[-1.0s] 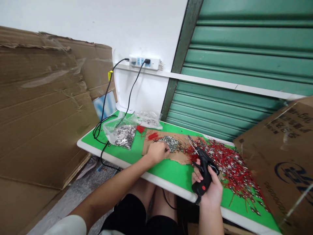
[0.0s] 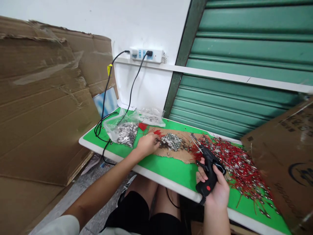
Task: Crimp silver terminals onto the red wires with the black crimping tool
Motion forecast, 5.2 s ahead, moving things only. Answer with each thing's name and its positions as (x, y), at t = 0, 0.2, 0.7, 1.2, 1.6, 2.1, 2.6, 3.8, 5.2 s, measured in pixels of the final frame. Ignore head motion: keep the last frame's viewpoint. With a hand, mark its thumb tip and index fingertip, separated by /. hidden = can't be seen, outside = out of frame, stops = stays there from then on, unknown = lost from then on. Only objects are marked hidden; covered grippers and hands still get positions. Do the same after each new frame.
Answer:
black gun-shaped crimping tool: (209, 164) (209, 164) (209, 163) (208, 163) (204, 160) (195, 159) (186, 158) stops
short red wire: hidden hidden (155, 132) (154, 136) (153, 140) stops
left hand: (159, 142)/(159, 139) (156, 135)/(155, 132) (155, 133)/(154, 134) (154, 141)/(156, 138) (152, 144)/(154, 144) (152, 144)/(152, 145) stops
right hand: (213, 165)/(207, 159) (213, 165)/(207, 159) (213, 165)/(205, 159) (210, 163)/(203, 158) (207, 162)/(202, 157) (193, 159)/(189, 156) (181, 157)/(177, 158) stops

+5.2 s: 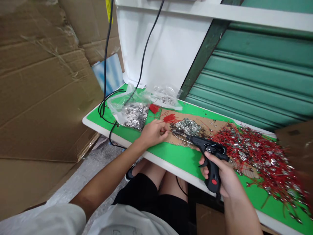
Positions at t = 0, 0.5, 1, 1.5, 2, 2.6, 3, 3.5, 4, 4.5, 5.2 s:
black gun-shaped crimping tool: (210, 152) (211, 152) (218, 153) (229, 159) (246, 165) (276, 179) (259, 172) (252, 168) stops
short red wire: (168, 129) (168, 128) (169, 128) (168, 127) (169, 128) (226, 132) hidden hidden hidden hidden hidden
left hand: (167, 132)/(165, 133) (167, 131)/(164, 133) (167, 132)/(164, 134) (167, 132)/(165, 134) (168, 132)/(166, 134) (223, 136)/(219, 134) (197, 141)/(194, 139) (183, 129)/(179, 129) (182, 130)/(179, 130) (182, 128)/(183, 127) (173, 133)/(177, 131)
right hand: (203, 152)/(199, 152) (204, 151)/(195, 153) (214, 153)/(204, 149) (230, 159)/(218, 151) (252, 170)/(239, 157) (284, 188)/(268, 171) (265, 178)/(251, 163) (258, 173)/(245, 159) (255, 172)/(244, 158) stops

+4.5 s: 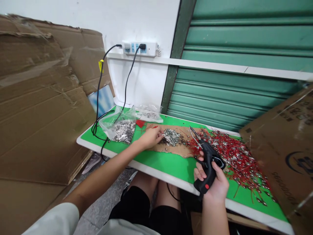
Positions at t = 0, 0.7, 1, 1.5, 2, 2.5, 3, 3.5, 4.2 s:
black gun-shaped crimping tool: (209, 159) (208, 159) (207, 158) (206, 158) (202, 157) (185, 153) stops
short red wire: hidden hidden hidden (158, 132) (153, 130) (150, 135) stops
left hand: (162, 136)/(163, 135) (156, 141)/(159, 139) (159, 132)/(157, 133) (157, 134)/(155, 134) (152, 134)/(154, 132) (149, 137)/(151, 136) (149, 141)/(149, 140) stops
right hand: (212, 161)/(205, 153) (211, 161)/(205, 154) (210, 161)/(204, 153) (209, 161)/(203, 153) (203, 158)/(196, 152) (179, 152)/(175, 156) stops

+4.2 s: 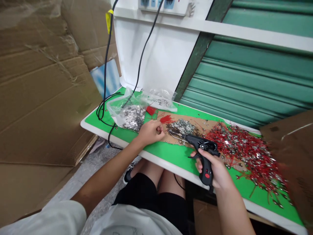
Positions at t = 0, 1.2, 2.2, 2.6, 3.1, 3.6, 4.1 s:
black gun-shaped crimping tool: (203, 150) (203, 149) (203, 149) (210, 151) (218, 154) (227, 157) (237, 158)
right hand: (197, 150)/(193, 154) (197, 148)/(196, 150) (197, 148)/(193, 148) (207, 149)/(199, 146) (217, 153)/(206, 146) (226, 156)/(217, 149) (242, 162)/(233, 152)

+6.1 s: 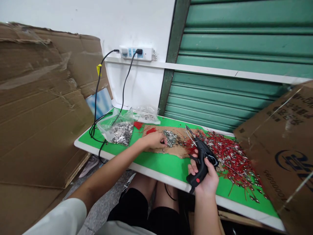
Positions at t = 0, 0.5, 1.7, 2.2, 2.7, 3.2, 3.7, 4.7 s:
black gun-shaped crimping tool: (203, 156) (202, 156) (200, 155) (192, 155) (180, 149) stops
short red wire: hidden hidden (151, 131) (146, 130) (147, 136) (148, 138) (145, 132) (149, 138)
left hand: (164, 146)/(166, 146) (156, 142)/(158, 141) (150, 132)/(150, 133) (146, 133)/(146, 135) (146, 140)/(145, 142) (148, 142)/(148, 142) (145, 133)/(147, 132) (146, 141)/(145, 142)
right hand: (204, 157)/(200, 151) (204, 157)/(199, 151) (201, 156)/(195, 151) (191, 153)/(186, 149) (176, 149)/(173, 154) stops

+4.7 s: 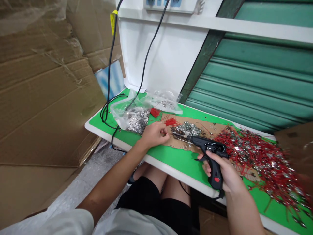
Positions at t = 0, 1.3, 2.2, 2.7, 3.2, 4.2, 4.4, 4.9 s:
black gun-shaped crimping tool: (210, 151) (209, 150) (210, 151) (213, 152) (228, 160) (261, 169) (263, 169) (246, 164)
short red wire: (169, 131) (168, 130) (169, 131) (169, 129) (169, 130) (195, 126) (231, 150) hidden
left hand: (166, 134)/(164, 135) (166, 134)/(164, 135) (166, 134)/(165, 134) (166, 135)/(165, 135) (167, 135)/(165, 135) (197, 129)/(194, 130) (232, 150)/(224, 148) (181, 131)/(183, 129)
right hand: (205, 151)/(199, 156) (203, 151)/(203, 157) (203, 150)/(198, 153) (209, 152)/(202, 150) (225, 157)/(215, 151) (268, 174)/(255, 159) (268, 174)/(257, 161) (247, 164)/(237, 156)

